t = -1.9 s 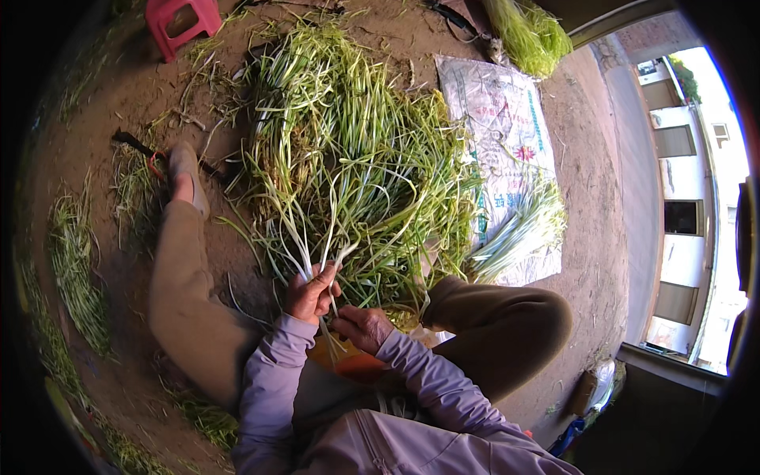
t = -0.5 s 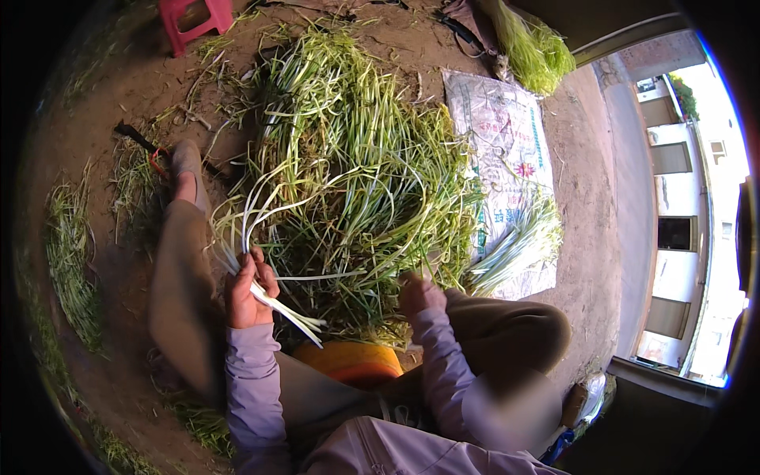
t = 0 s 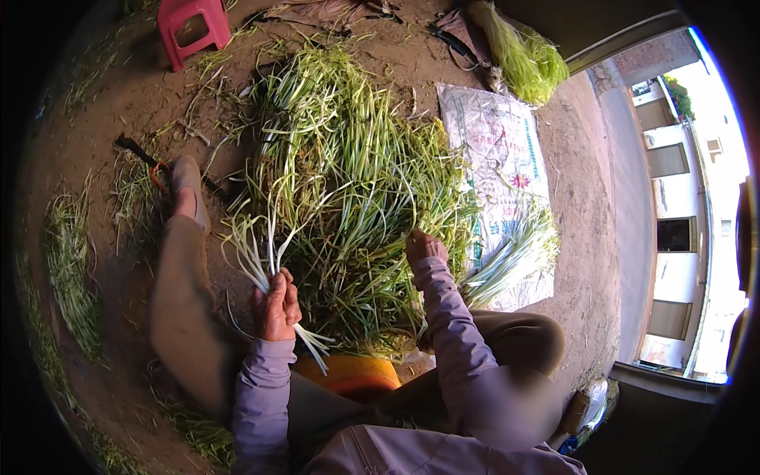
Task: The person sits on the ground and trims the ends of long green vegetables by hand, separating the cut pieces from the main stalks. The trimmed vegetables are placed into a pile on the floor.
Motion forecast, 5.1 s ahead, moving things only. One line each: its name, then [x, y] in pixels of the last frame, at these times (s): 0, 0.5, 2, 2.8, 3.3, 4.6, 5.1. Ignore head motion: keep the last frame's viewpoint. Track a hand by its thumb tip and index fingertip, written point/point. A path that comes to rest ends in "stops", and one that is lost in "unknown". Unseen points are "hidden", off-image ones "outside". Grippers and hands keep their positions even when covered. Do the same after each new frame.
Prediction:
bunch of trimmed white-green stalks: [268, 275] [316, 284] [281, 281] [238, 280] [261, 275] [203, 271] [243, 273]
left hand: [277, 275]/[287, 277] [347, 295]/[342, 290] [299, 278]/[310, 287] [246, 277]/[261, 283] [267, 275]/[274, 275] [202, 283]/[217, 283] [241, 276]/[259, 284]
right hand: [408, 237]/[412, 237] [370, 283]/[377, 281] [335, 308]/[337, 304] [375, 303]/[372, 288] [321, 339]/[316, 337] [445, 222]/[439, 216] [356, 228]/[367, 235]

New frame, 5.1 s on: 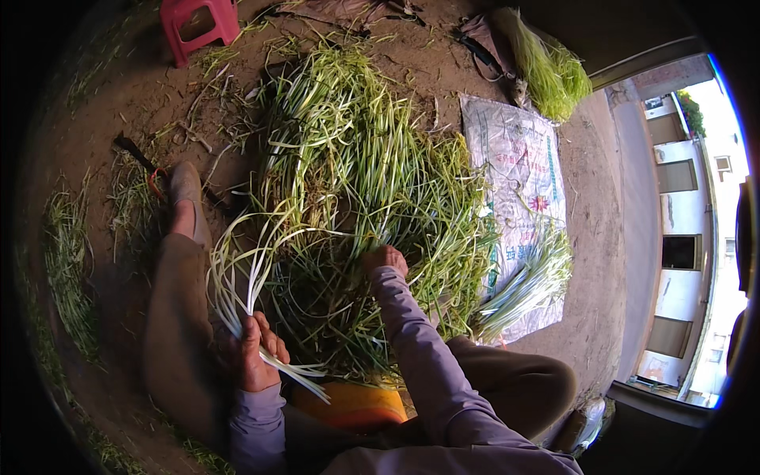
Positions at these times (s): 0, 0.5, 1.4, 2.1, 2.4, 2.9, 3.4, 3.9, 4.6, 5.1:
bunch of trimmed white-green stalks: [246, 316] [261, 319] [309, 322] [276, 311] [278, 313] [295, 320] [273, 315] [222, 315] [255, 315] [287, 318]
long green vegetable stalk: hidden [401, 267] [346, 335] [324, 349] [324, 341] [323, 317] [311, 326] [268, 330] [291, 320] [311, 328]
left hand: [244, 321]/[263, 326] [266, 325]/[278, 322] [344, 338]/[333, 323] [309, 324]/[296, 301] [312, 325]/[300, 300] [327, 335]/[317, 307] [308, 325]/[294, 301] [255, 318]/[238, 291] [288, 321]/[274, 297] [304, 323]/[313, 325]
right hand: [368, 253]/[379, 259] [395, 296]/[396, 305] [357, 371]/[360, 368] [379, 421]/[374, 423] [376, 394]/[370, 386] [346, 351]/[340, 352] [351, 381]/[357, 379] [382, 381]/[387, 381] [339, 362]/[338, 356] [336, 363]/[333, 365]

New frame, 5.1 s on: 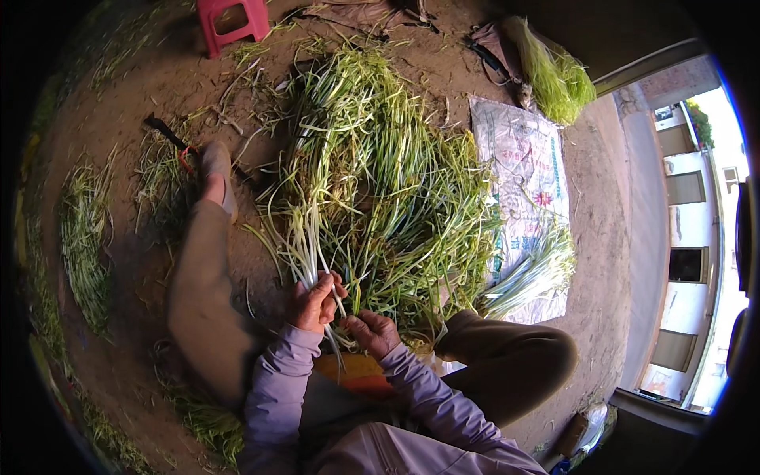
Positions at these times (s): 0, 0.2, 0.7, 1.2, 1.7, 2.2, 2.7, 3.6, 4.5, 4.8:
bunch of trimmed white-green stalks: [310, 271] [284, 265] [256, 266] [296, 271] [303, 272] [330, 278] [312, 278] [332, 273] [325, 275] [317, 276]
long green vegetable stalk: hidden hidden hidden hidden [406, 229] [389, 256] [378, 263] [368, 256] [358, 257] [350, 258]
left hand: [325, 275]/[333, 280] [298, 266]/[306, 273] [266, 270]/[281, 268] [310, 274]/[325, 285] [318, 276]/[329, 287] [359, 293]/[357, 291] [344, 285]/[340, 281] [356, 285]/[355, 283] [354, 283]/[355, 281] [344, 285]/[347, 282]
right hand: [350, 322]/[346, 326] [359, 348]/[362, 348] [389, 319]/[388, 315] [380, 230]/[391, 237] [405, 254]/[404, 259] [392, 309]/[398, 303] [377, 315]/[378, 302] [361, 306]/[368, 295] [373, 303]/[372, 308] [377, 317]/[383, 317]

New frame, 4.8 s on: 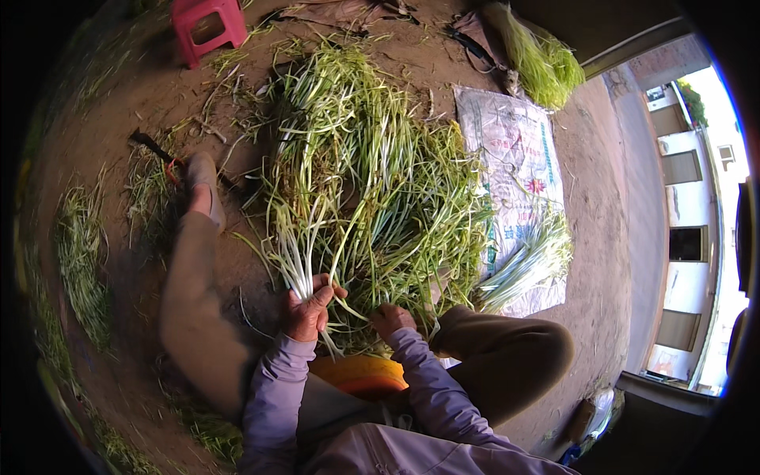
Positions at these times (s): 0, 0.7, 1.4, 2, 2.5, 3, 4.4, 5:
bunch of trimmed white-green stalks: [302, 280] [299, 279] [272, 285] [323, 288] [319, 286] [284, 276] [276, 279] [288, 281]
long green vegetable stalk: [337, 259] [337, 252] [300, 254] [339, 247] [344, 253] hidden hidden hidden
left hand: [329, 287]/[333, 284] [325, 286]/[329, 282] [297, 287]/[305, 284] [344, 297]/[343, 294] [340, 292]/[341, 293] [297, 273]/[308, 276] [289, 278]/[303, 286] [304, 280]/[311, 286]
right hand: [370, 315]/[377, 315] [343, 305]/[338, 320] [381, 330]/[382, 329] [348, 261]/[354, 266] [378, 276]/[372, 284] [388, 293]/[382, 301] [378, 236]/[389, 242] [392, 314]/[384, 314]

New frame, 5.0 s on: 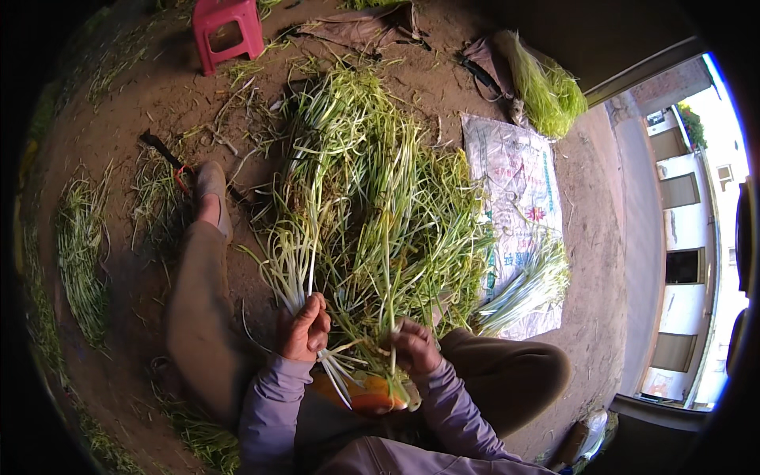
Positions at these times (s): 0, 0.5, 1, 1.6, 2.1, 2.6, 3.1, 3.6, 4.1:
bunch of trimmed white-green stalks: [298, 299] [311, 300] [325, 303] [317, 306] [312, 301] [326, 308] [324, 307] [276, 288] [217, 280]
long green vegetable stalk: [389, 299] [357, 318] [354, 299] [348, 301] [345, 298] [359, 298] [350, 289] hidden hidden
left hand: [314, 299]/[320, 305] [341, 310]/[335, 308] [353, 319]/[344, 313] [345, 319]/[336, 310] [341, 312]/[336, 299] [351, 318]/[352, 308] [346, 309]/[345, 307] [293, 285]/[295, 285] [232, 272]/[237, 272]
right hand: [397, 335]/[389, 335] [356, 362]/[359, 354] [363, 316]/[367, 314] [356, 341]/[362, 332] [370, 363]/[363, 355] [365, 294]/[353, 296] [359, 302]/[355, 302] [356, 372]/[357, 367] [375, 402]/[374, 399]

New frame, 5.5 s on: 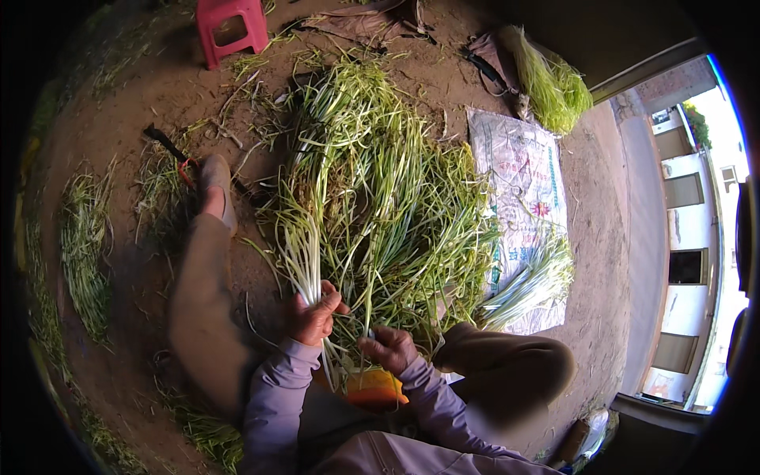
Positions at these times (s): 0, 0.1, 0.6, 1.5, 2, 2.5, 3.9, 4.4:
bunch of trimmed white-green stalks: [309, 287] [319, 289] [333, 296] [307, 286] [315, 289] [305, 289] [322, 298] [297, 287]
long green vegetable stalk: [368, 299] [361, 311] [360, 290] [333, 280] [340, 281] [335, 281] [352, 292] [325, 302]
left hand: [338, 294]/[332, 292] [345, 300]/[340, 297] [360, 317]/[351, 303] [329, 300]/[319, 281] [339, 302]/[330, 285] [330, 302]/[326, 288] [346, 314]/[341, 296] [319, 293]/[320, 278]
right hand: [362, 339]/[366, 345] [355, 361]/[359, 364] [373, 306]/[371, 317] [493, 344]/[482, 344] [352, 322]/[349, 323] [489, 299]/[481, 298] [406, 275]/[403, 276] [359, 364]/[361, 369]

